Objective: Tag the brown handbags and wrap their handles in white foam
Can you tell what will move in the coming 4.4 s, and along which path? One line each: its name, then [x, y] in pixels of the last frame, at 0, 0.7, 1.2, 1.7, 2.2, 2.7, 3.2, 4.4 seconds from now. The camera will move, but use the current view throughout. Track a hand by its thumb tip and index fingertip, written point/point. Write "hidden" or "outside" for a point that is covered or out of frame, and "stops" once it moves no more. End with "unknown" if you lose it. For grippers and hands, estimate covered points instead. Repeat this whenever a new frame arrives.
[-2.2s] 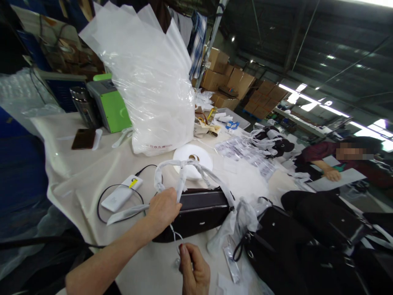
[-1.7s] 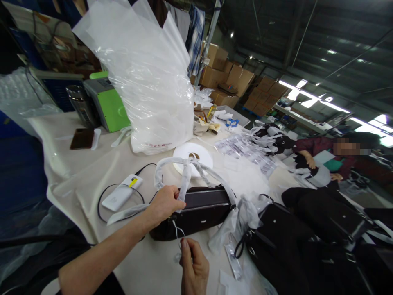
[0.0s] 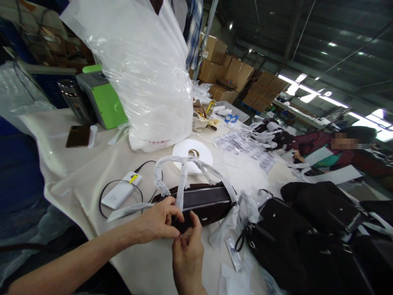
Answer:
small hang tag with white string: [179, 240] [179, 238] [174, 253] [170, 252] [165, 250] [172, 234] [168, 233] [169, 229]
left hand: [179, 234]/[183, 225] [180, 223]/[179, 228] [179, 212]/[183, 212] [175, 218]/[178, 216] [166, 224]/[182, 219] [170, 217]/[173, 225] [147, 243]/[152, 237] [158, 237]/[157, 245]
right hand: [180, 235]/[189, 216] [178, 233]/[183, 222] [178, 239]/[174, 248] [179, 232]/[175, 243] [173, 228]/[169, 238] [173, 225]/[171, 233] [165, 240]/[161, 243] [160, 235]/[160, 244]

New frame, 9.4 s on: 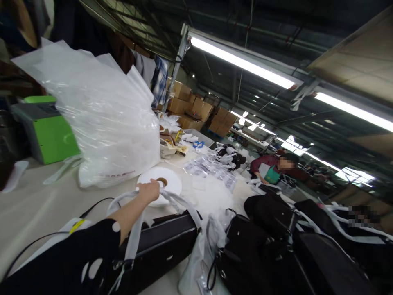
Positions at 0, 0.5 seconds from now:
dark brown handbag with foam-wrapped handles: [157, 250] [170, 244]
left hand: [167, 186]/[164, 181] [205, 195]/[199, 191]

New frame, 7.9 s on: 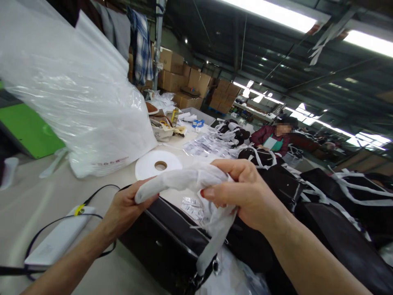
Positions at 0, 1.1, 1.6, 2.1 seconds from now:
dark brown handbag with leopard charm: [166, 246] [155, 243] [161, 230] [167, 232]
left hand: [157, 193]/[154, 192] [169, 282]/[169, 272] [211, 219]/[200, 206] unknown
right hand: [200, 192]/[201, 192] [190, 277]/[199, 271] [184, 280]/[195, 278] [188, 293]/[190, 289]

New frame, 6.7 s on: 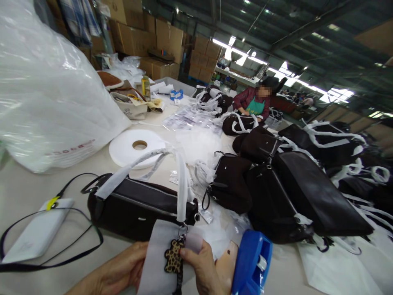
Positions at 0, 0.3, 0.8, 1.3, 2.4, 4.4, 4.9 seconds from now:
white foam sheet: [165, 256] [173, 258] [176, 254] [176, 254] [179, 251] [171, 259] [168, 255]
right hand: [180, 252]/[180, 236] [178, 248]/[178, 240] [181, 255]/[179, 242] [185, 234]/[182, 238] [185, 240]/[184, 235] unknown

